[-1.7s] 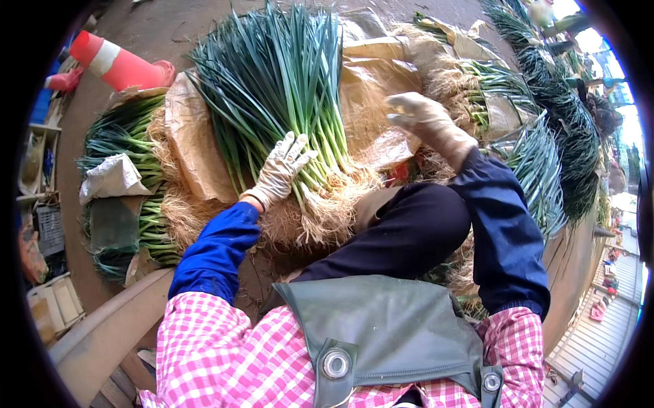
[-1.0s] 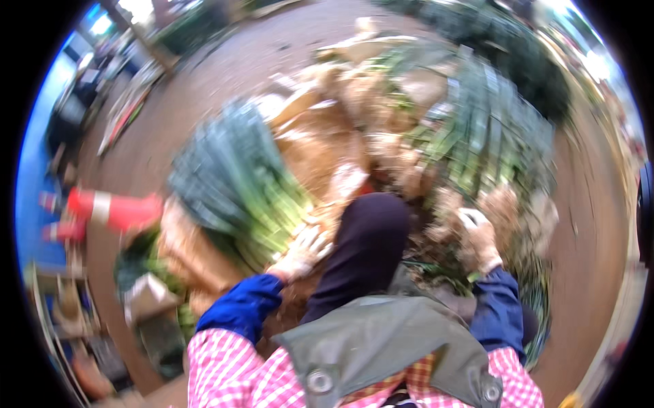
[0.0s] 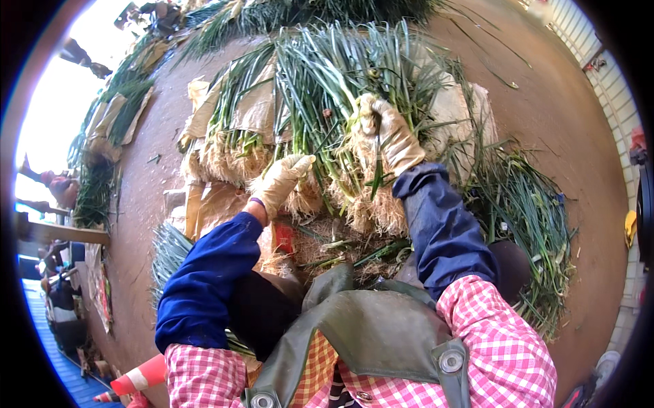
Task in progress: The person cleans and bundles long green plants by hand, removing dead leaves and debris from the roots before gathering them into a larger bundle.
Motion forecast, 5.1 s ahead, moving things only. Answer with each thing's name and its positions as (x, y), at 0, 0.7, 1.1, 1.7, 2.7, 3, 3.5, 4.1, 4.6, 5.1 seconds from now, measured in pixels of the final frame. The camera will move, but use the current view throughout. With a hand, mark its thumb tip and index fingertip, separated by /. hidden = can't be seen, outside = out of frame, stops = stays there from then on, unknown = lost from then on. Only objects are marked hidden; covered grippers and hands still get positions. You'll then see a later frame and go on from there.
bunch of green onions: (342, 90) (324, 165) (310, 168) (314, 171) (319, 164) (303, 164) (309, 165) (328, 208) (318, 183) (303, 176)
left hand: (310, 160)/(313, 162) (325, 180)/(346, 181) (324, 186)/(340, 186) (325, 194)/(337, 194) (349, 191)/(351, 188) (328, 183)/(336, 185) (337, 193)/(344, 194) (352, 224)/(358, 223) (353, 199)/(363, 193) (341, 192)/(352, 186)
right hand: (365, 101)/(363, 106) (331, 242)/(324, 235) (333, 206)/(331, 196) (352, 188)/(357, 192) (333, 159)/(340, 160) (337, 172)/(334, 177) (327, 189)/(322, 192) (357, 266)/(354, 260) (493, 210)/(499, 200) (387, 118)/(380, 122)

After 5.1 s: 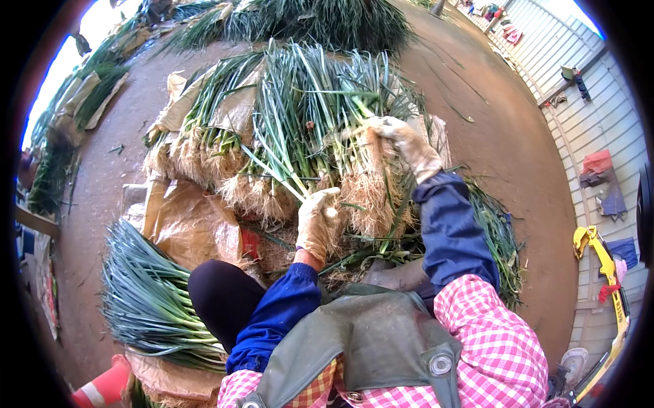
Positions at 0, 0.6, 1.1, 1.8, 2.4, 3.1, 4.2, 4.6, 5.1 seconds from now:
bunch of green onions: (291, 175) (324, 184) (319, 184) (329, 177) (332, 183) (324, 181) (328, 186) (320, 188) (305, 188)
left hand: (326, 193)/(336, 189) (348, 204)/(352, 206) (343, 201)/(345, 202) (347, 192)/(357, 200) (347, 202)/(351, 202) (338, 200)/(339, 202) (351, 202)/(354, 204) (333, 196)/(342, 198) (325, 199)/(330, 202)
right hand: (378, 132)/(370, 135) (352, 213)/(351, 212) (357, 181)/(361, 186) (353, 181)/(354, 181) (360, 233)/(354, 238) (348, 251)/(349, 253) (342, 178)/(354, 181) (339, 200)/(342, 207) (345, 241)/(340, 248)

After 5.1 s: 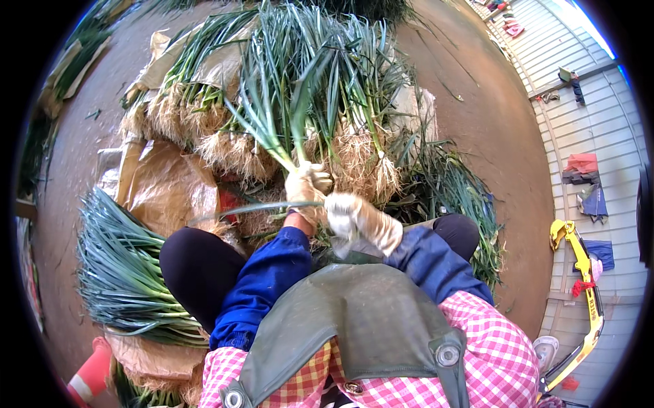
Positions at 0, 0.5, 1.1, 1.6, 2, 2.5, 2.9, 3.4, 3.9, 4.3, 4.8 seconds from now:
bunch of green onions: (288, 148) (300, 146) (320, 147) (331, 146) (313, 144) (315, 144) (309, 140) (294, 153) (281, 144) (278, 137) (274, 135)
green onion stalk with dark leaves: hidden hidden hidden hidden hidden hidden hidden hidden (351, 109) (347, 103) (312, 97)
left hand: (309, 160)/(315, 164) (324, 154)/(334, 162) (341, 164)/(350, 167) (349, 164)/(353, 170) (328, 160)/(334, 163) (333, 163)/(343, 165) (326, 157)/(334, 161) (322, 167)/(327, 168) (306, 153)/(306, 155) (302, 144)/(309, 145) (328, 143)/(335, 143)
right hand: (331, 205)/(325, 213) (379, 168)/(380, 164) (340, 125)/(345, 137) (342, 187)/(342, 194) (344, 209)/(338, 218) (321, 119)/(323, 126) (331, 141)/(333, 144) (330, 174)/(318, 177) (324, 138)/(345, 137) (342, 123)/(344, 124) (346, 134)/(348, 128)

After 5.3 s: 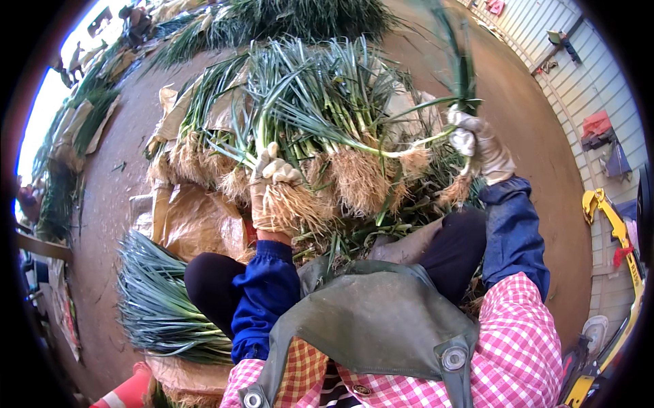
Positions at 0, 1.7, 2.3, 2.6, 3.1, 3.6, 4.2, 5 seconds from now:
bunch of green onions: (266, 148) (318, 137) (320, 180) (305, 189) (324, 177) (317, 184) (322, 181) (246, 190)
left hand: (263, 154)/(273, 148) (351, 155)/(359, 160) (346, 197)/(354, 200) (334, 200)/(339, 196) (340, 195)/(354, 194) (335, 198)/(339, 194) (337, 199)/(344, 198) (275, 193)/(279, 191)
right hand: (455, 118)/(451, 121) (451, 163)/(440, 170) (333, 148)/(325, 155) (345, 152)/(339, 164) (341, 150)/(329, 157) (332, 154)/(337, 152) (340, 202)/(338, 218) (268, 179)/(280, 186)

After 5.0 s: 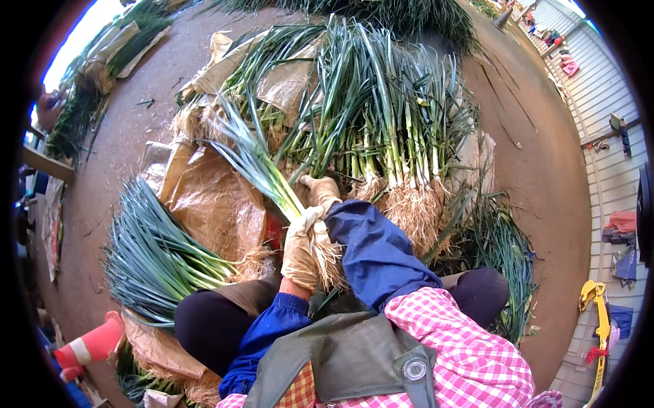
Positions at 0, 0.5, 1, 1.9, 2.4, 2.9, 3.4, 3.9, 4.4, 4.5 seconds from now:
bunch of green onions: (284, 196) (297, 189) (306, 189) (306, 187) (309, 182) (325, 202) (337, 207) (341, 205) (343, 208) (337, 210)
green onion stalk: hidden hidden hidden (338, 130) (348, 134) (574, 111) (467, 169) (412, 213) (407, 245) (399, 249)
left hand: (317, 211)/(323, 209) (326, 210)/(335, 195) (340, 209)/(347, 198) (345, 210)/(346, 203) (349, 209)/(351, 208) (361, 220)/(362, 218) (368, 236)/(374, 220) (372, 223)/(380, 215) (372, 225)/(376, 219) (370, 225)/(374, 219)
right hand: (306, 177)/(316, 187) (366, 169)/(366, 172) (535, 276)/(543, 264) (345, 274)/(337, 269) (328, 178)/(330, 176) (572, 192)/(572, 166) (433, 177)/(431, 182) (373, 205)/(371, 204) (440, 179)/(438, 179) (433, 171)/(438, 168)

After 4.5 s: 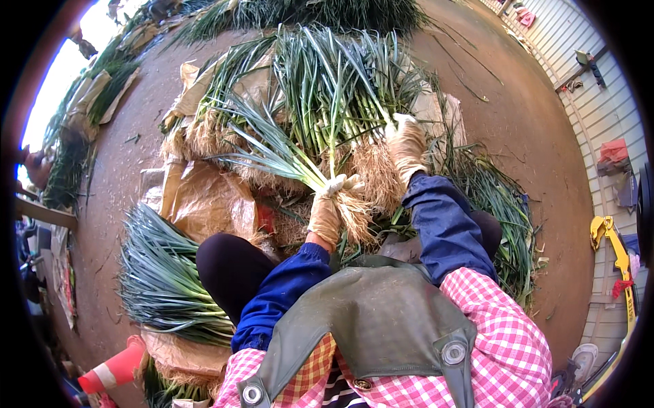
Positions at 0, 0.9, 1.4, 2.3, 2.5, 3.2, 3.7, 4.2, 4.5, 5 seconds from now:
bunch of green onions: (312, 173) (320, 173) (316, 174) (326, 170) (312, 172) (321, 176) (317, 177) (324, 173) (318, 173) (321, 169)
green onion stalk: (333, 148) (349, 153) (343, 155) hidden hidden hidden hidden hidden hidden hidden
left hand: (343, 179)/(347, 175) (344, 187)/(350, 182) (343, 190)/(345, 180) (344, 188)/(347, 176) (333, 191)/(340, 183) (345, 194)/(346, 185) (342, 193)/(342, 185) (343, 190)/(342, 177) (337, 185)/(339, 179) (335, 178)/(344, 178)
right hand: (391, 124)/(396, 122) (365, 190)/(362, 196) (364, 174)/(359, 182) (354, 169)/(343, 174) (337, 170)/(327, 173) (341, 177)/(339, 182) (338, 184)/(341, 182) (384, 212)/(388, 208) (362, 231)/(363, 221) (334, 193)/(328, 186)

